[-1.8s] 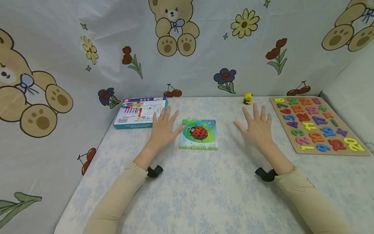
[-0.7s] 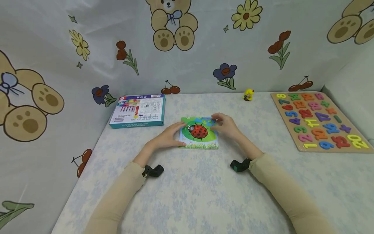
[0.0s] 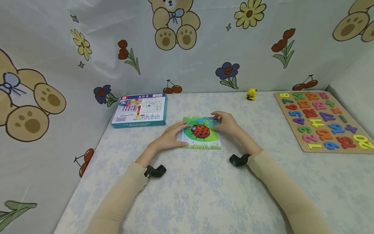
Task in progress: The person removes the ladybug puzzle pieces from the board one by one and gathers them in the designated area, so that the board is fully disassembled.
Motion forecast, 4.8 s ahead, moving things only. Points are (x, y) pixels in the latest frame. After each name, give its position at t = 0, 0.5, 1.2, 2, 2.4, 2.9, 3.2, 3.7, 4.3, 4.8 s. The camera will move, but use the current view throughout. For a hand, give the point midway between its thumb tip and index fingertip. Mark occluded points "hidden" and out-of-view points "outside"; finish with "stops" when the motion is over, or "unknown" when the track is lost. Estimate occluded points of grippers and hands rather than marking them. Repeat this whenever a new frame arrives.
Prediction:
blue and green corner puzzle piece: (212, 122) (212, 121) (219, 119) (250, 123) (269, 125) stops
blue, green and red edge puzzle piece: (201, 122) (201, 122) (201, 122) (201, 122) (201, 122) (202, 121) (201, 120) (202, 119) (241, 118) (248, 120)
left hand: (191, 134) (193, 138) (197, 141) (198, 140) (198, 139) stops
right hand: (214, 121) (215, 118) (227, 113) unknown

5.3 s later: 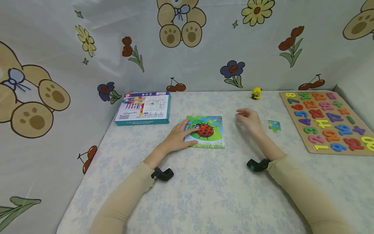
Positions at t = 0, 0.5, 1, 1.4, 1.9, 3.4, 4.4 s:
green corner puzzle piece with ladybug antenna: (194, 120) (193, 120) (194, 120) (192, 120) (221, 118) (231, 119) (231, 119)
right hand: (239, 113) (202, 118) (201, 118) (197, 119) (225, 116) (219, 129) (223, 125)

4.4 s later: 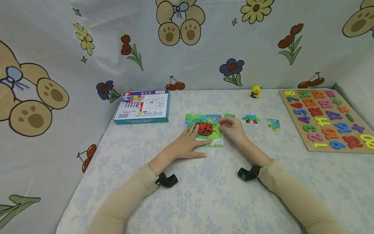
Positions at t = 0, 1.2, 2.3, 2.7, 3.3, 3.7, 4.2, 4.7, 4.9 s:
green edge puzzle piece with red tab: (217, 129) (274, 137) stops
red black-spotted puzzle piece: (205, 129) (205, 129) (203, 127) (213, 125) (256, 132) stops
right hand: (222, 124) (272, 126) (208, 124) (220, 120) (262, 126) (249, 123) (202, 129) (199, 124) (201, 121)

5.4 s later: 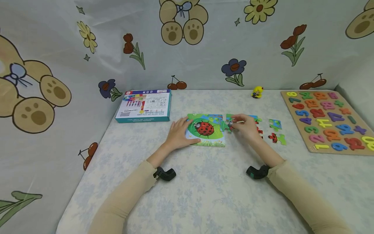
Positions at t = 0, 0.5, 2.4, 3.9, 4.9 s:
green puzzle piece with ladybug face: (226, 126) (233, 130) stops
green and white grassy corner puzzle piece: (219, 141) (219, 141) hidden (284, 157) (284, 157)
grassy edge puzzle piece with ladybug legs: (206, 141) (206, 141) (206, 141) (217, 138) (260, 154)
left hand: (199, 130) (200, 131) (205, 140) (200, 135) (199, 136)

